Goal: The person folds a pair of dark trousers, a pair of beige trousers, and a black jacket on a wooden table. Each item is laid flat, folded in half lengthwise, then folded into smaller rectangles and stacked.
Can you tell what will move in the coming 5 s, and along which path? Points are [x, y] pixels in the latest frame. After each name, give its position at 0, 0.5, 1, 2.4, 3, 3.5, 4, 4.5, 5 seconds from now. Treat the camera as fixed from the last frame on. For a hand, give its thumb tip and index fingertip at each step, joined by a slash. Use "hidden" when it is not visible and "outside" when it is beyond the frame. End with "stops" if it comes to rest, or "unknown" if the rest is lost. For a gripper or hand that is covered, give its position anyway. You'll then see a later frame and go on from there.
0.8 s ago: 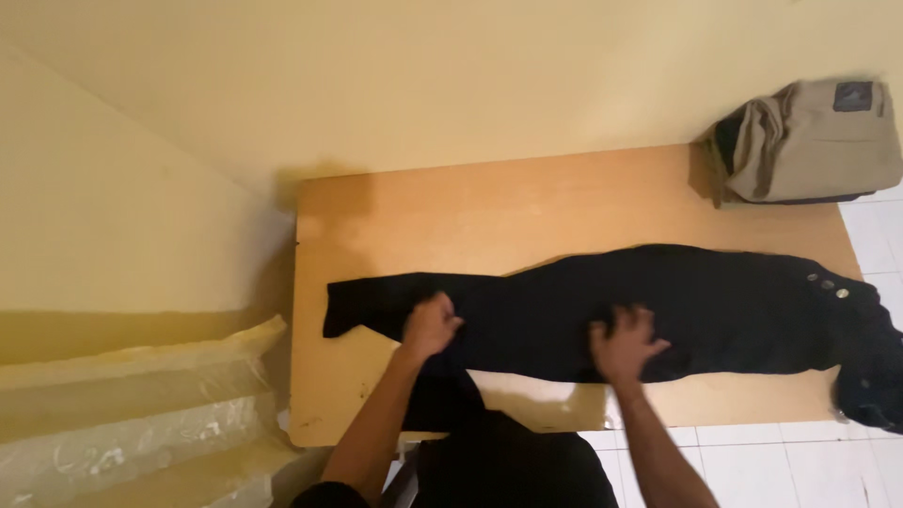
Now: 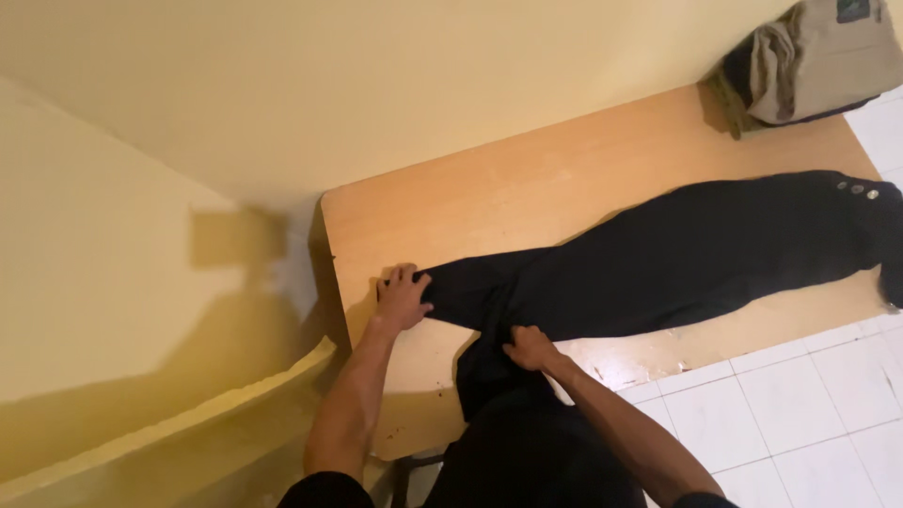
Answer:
black overall trousers with buttons: [656, 264] [644, 266] [640, 267] [623, 252] [621, 252] [619, 258] [623, 264] [611, 270] [620, 248]
left hand: [430, 303]/[426, 280] [400, 224]/[392, 220] [414, 241]/[419, 215] [372, 229]/[369, 226] [395, 274]/[365, 239] [374, 263]/[355, 256] [379, 223]/[374, 215] [359, 206]/[354, 203] [356, 230]/[343, 213]
right hand: [501, 346]/[512, 341] [476, 299]/[475, 295] [440, 286]/[439, 270] [495, 263]/[500, 257] [551, 230]/[550, 212] [526, 227]/[538, 204] [510, 317]/[508, 307] [512, 321]/[505, 314] [504, 321]/[503, 310]

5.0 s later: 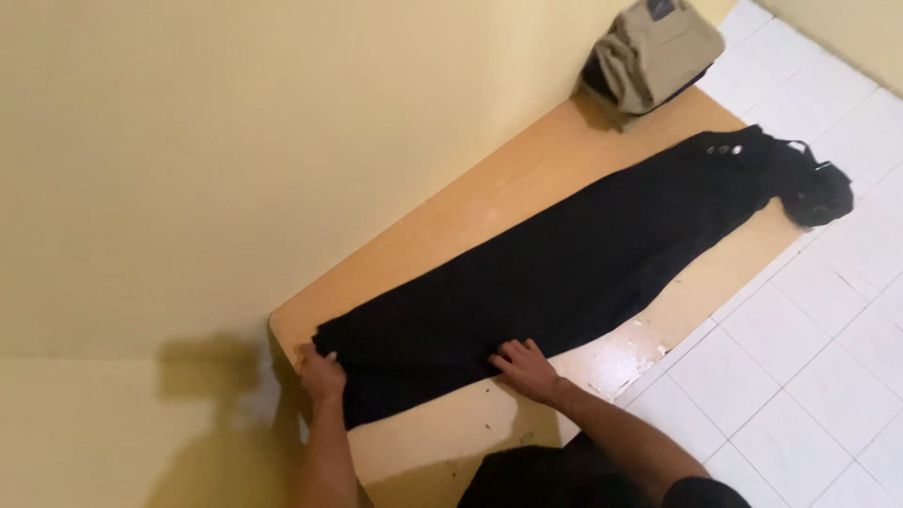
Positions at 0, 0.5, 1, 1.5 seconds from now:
black overall trousers with buttons: [571, 268] [549, 281] stops
left hand: [331, 357]/[313, 346] [407, 355]/[383, 329] [524, 348]/[506, 317] [615, 342]/[582, 316]
right hand: [505, 380]/[500, 369] [495, 388]/[485, 381] [675, 322]/[677, 315] [807, 265]/[820, 266]

